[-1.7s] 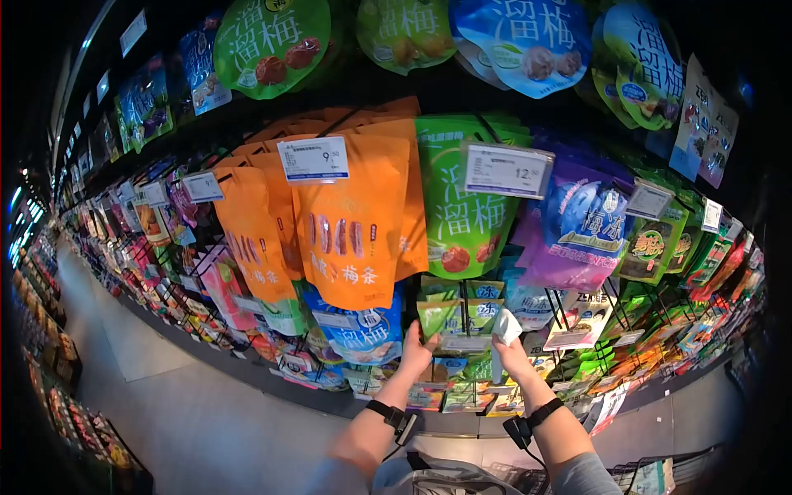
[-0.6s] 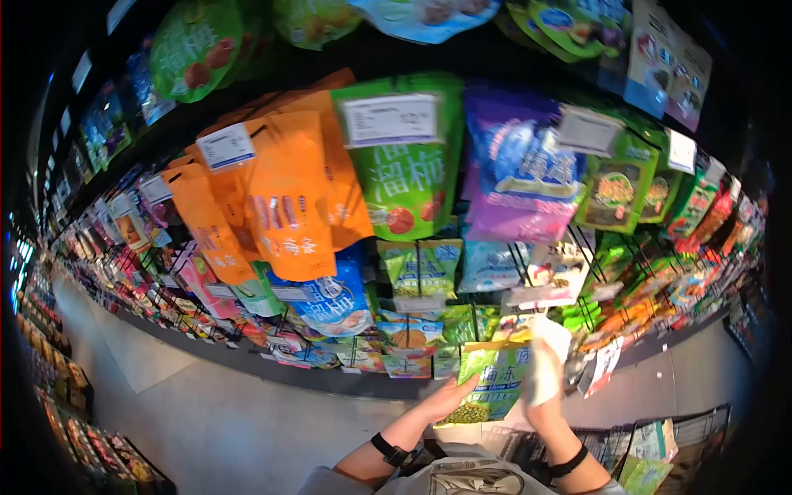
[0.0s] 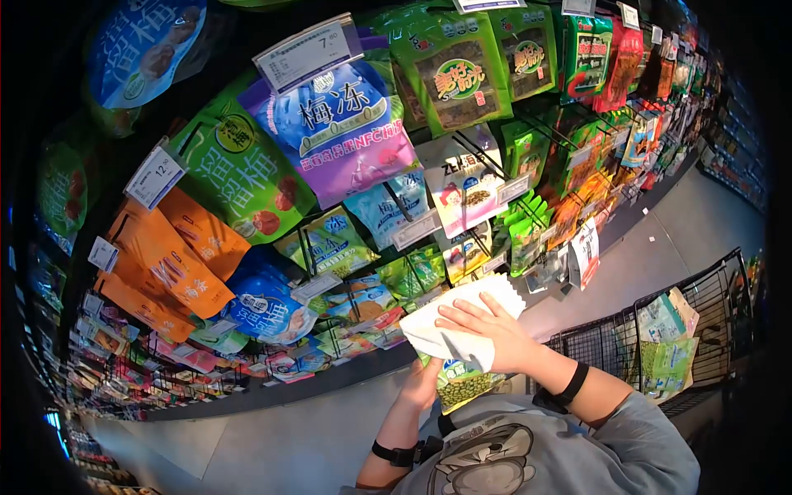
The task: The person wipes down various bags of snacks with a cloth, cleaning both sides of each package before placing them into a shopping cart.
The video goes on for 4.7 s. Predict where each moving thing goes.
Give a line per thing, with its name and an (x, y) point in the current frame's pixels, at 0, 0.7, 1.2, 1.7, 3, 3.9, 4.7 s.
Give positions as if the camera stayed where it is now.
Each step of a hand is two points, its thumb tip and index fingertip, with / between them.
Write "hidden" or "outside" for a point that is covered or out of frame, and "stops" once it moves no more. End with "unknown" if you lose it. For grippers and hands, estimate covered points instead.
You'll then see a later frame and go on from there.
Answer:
white cloth: (460, 322) (456, 327) (488, 327) (465, 328) (478, 324) (514, 299) (546, 325)
light green plum jelly bag: (465, 375) (417, 301) (414, 317) (433, 302) (451, 281) (476, 332) (485, 292)
left hand: (441, 349)/(443, 335) (402, 332)/(427, 321) (378, 325)/(398, 309) (417, 324)/(436, 318) (466, 341)/(458, 311) (485, 385)/(492, 341) (507, 363)/(513, 312)
right hand: (464, 355)/(441, 324) (456, 376)/(427, 346) (498, 357)/(477, 342) (466, 363)/(442, 334) (480, 371)/(459, 339) (527, 334)/(500, 298) (553, 371)/(530, 353)

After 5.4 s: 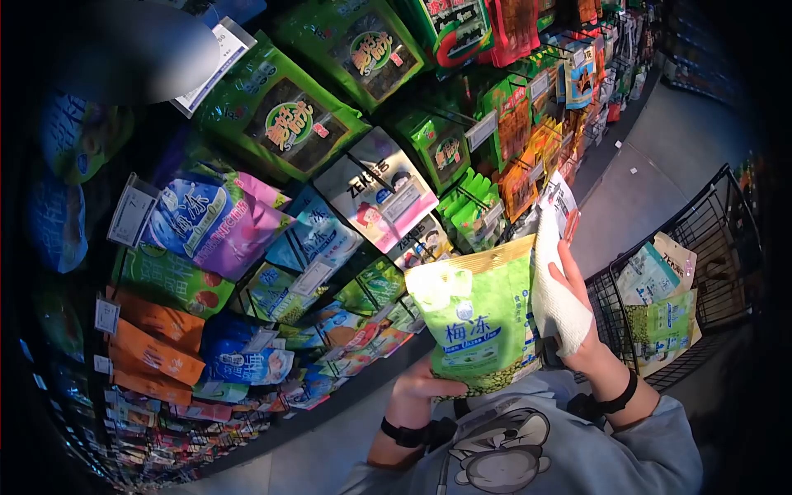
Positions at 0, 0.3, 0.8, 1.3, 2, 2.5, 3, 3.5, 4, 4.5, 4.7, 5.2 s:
white cloth: (556, 291) (540, 285) (553, 294) (658, 333) (656, 237) (593, 229) (579, 225) (601, 208) (605, 179) (615, 194) (616, 195) (569, 219)
light green plum jelly bag: (476, 319) (466, 311) (477, 292) (625, 292) (663, 274) stops
bright green seaweed roll bag: (480, 220) (480, 220) (480, 220) (480, 220) (480, 220) (480, 220) (469, 210) (538, 248) (539, 239) (553, 228) (551, 227) (538, 210)
left hand: (456, 396)/(477, 341) (435, 386)/(460, 336) (443, 352)/(459, 310) (606, 297)/(605, 286) (522, 258)/(518, 253) (474, 230)/(460, 209) (480, 228)/(480, 225) (514, 236)/(516, 231) (508, 182)/(512, 181) (532, 222)/(538, 216) (541, 223)/(548, 218) (529, 217)/(543, 214)
right hand: (549, 309)/(546, 266) (526, 305)/(529, 258) (548, 304)/(545, 281) (652, 308)/(655, 299) (659, 250)/(658, 235) (600, 241)/(594, 220) (586, 236)/(579, 218) (600, 219)/(602, 197) (598, 195)/(603, 172) (598, 189)/(586, 185) (611, 182)/(600, 183) (571, 268)/(548, 232)

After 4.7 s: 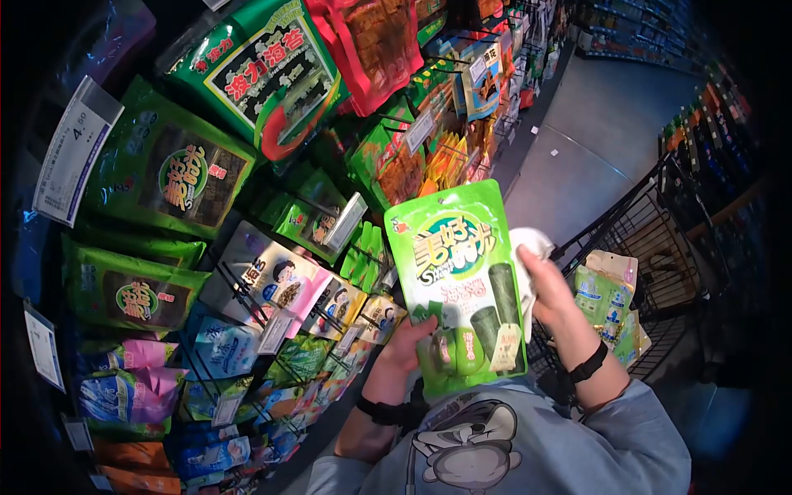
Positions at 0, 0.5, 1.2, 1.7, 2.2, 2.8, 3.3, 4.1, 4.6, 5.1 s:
white cloth: (530, 262) (468, 311) (519, 243) (467, 307) (553, 263) (516, 277) (498, 281) (543, 228) (480, 291) (582, 359)
bright green seaweed roll bag: (458, 287) (441, 267) (453, 296) (430, 278) (435, 283) (463, 243) (481, 274) (473, 299) (452, 269) (507, 262)
left hand: (435, 320)/(446, 300) (421, 308)/(440, 295) (431, 321)/(445, 304) (404, 299)/(432, 288) (397, 299)/(419, 287) (458, 307)/(427, 268) (486, 333)/(495, 295) (456, 361)/(470, 316) (438, 346)/(463, 302) (508, 327)/(527, 289)
right hand: (522, 251)/(509, 247) (476, 364)/(441, 338) (520, 253)/(516, 221) (491, 348)/(449, 326) (578, 250)/(564, 249) (499, 300)/(492, 285) (483, 326)/(467, 294) (549, 247)/(538, 220) (491, 355)/(460, 336) (579, 331)/(577, 322)

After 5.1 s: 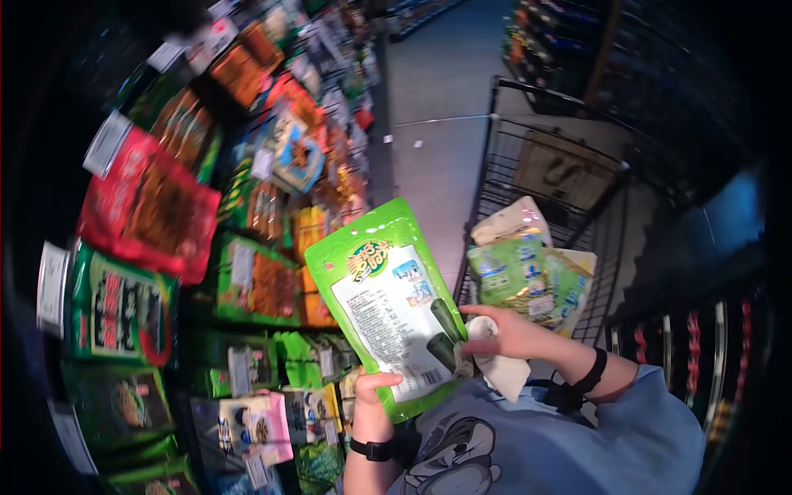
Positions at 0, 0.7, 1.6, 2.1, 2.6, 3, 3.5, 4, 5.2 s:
white cloth: (495, 359) (610, 329) (451, 324) (357, 393) (338, 414) (340, 421) (344, 413) (329, 423) (380, 366)
bright green seaweed roll bag: (390, 307) (566, 268) (566, 235) stops
left hand: (398, 381)/(402, 334) (570, 288)/(553, 257) (431, 340)/(427, 320) (354, 403)/(349, 387) (330, 426)/(334, 416) (332, 427)/(334, 427) (329, 432)/(326, 431) (315, 442)/(308, 448) (262, 382)/(244, 390)
right hand: (469, 342)/(471, 327) (618, 294)/(613, 289) (478, 286)/(453, 296) (386, 384)/(344, 349) (358, 408)/(339, 389) (350, 406)/(352, 409) (350, 404)/(353, 399) (347, 400)/(342, 409) (380, 361)/(376, 353)

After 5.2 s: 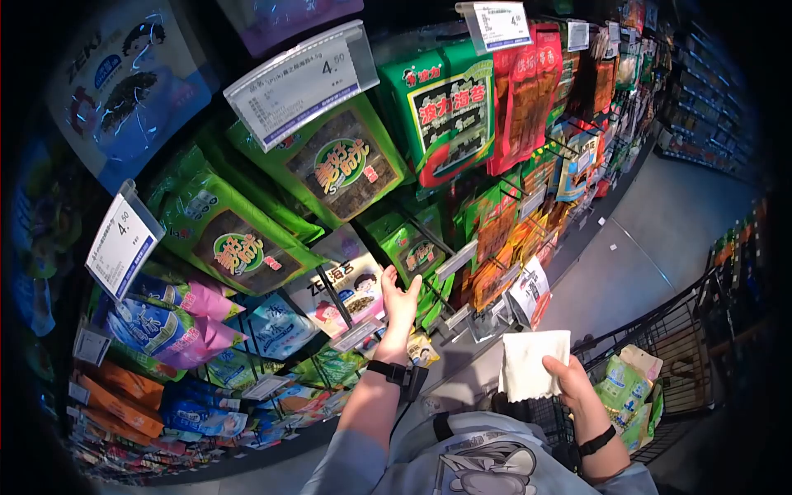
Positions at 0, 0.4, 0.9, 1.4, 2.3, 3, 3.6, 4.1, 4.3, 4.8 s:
white cloth: (535, 364) (550, 374) (545, 370) (565, 332) (549, 314) (511, 371) (565, 365) (571, 350) (511, 378) (552, 318)
green seaweed sheet pack with clear window: (418, 255) (425, 256) (456, 310) (496, 344) (530, 366) (520, 331) (521, 343) (548, 321) (540, 313) (547, 353)
left hand: (420, 279)/(393, 267) (427, 267)/(416, 261) (445, 326)/(443, 311) (474, 348)/(490, 347) (513, 398)/(521, 370) (468, 340)/(503, 341) (489, 333)/(515, 337) (529, 371)/(515, 327) (489, 357)/(525, 337) (488, 392)/(518, 357)
right hand: (545, 361)/(539, 353) (562, 372)/(557, 363) (557, 366)/(551, 358) (556, 367)/(568, 337) (548, 355)/(550, 316) (519, 417)/(501, 387) (575, 368)/(564, 360) (549, 371)/(550, 348) (520, 415)/(522, 378) (553, 368)/(550, 329)

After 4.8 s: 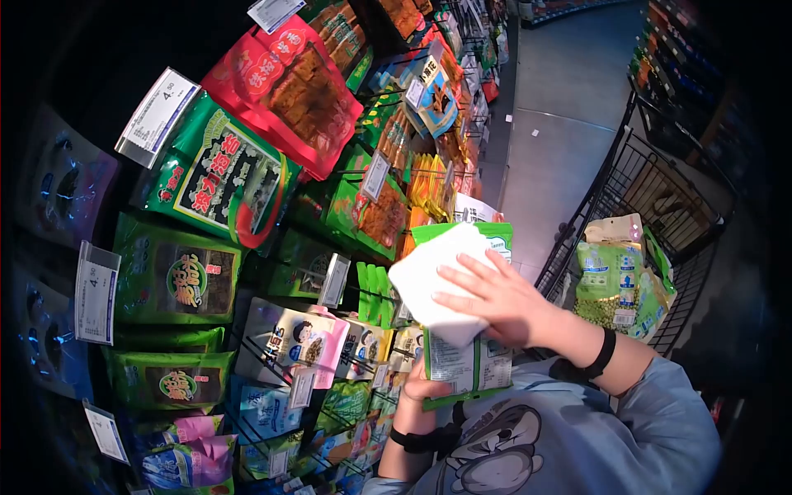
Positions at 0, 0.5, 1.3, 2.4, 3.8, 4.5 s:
white cloth: (443, 282) (506, 233) (510, 249) (458, 260) (630, 282) (496, 328)
green seaweed sheet pack with clear window: (465, 316) (452, 318) (454, 323) (450, 309) (652, 224) (612, 246)
left hand: (427, 384)/(448, 329) (418, 401)/(437, 343) (413, 408)/(428, 346) (417, 377)/(436, 323) (598, 338)/(613, 300) (429, 354)/(416, 326)
right hand: (484, 324)/(440, 298) (528, 260)/(513, 234) (516, 276)/(497, 263) (481, 321)/(452, 279) (651, 250)/(652, 250) (493, 303)/(488, 294)

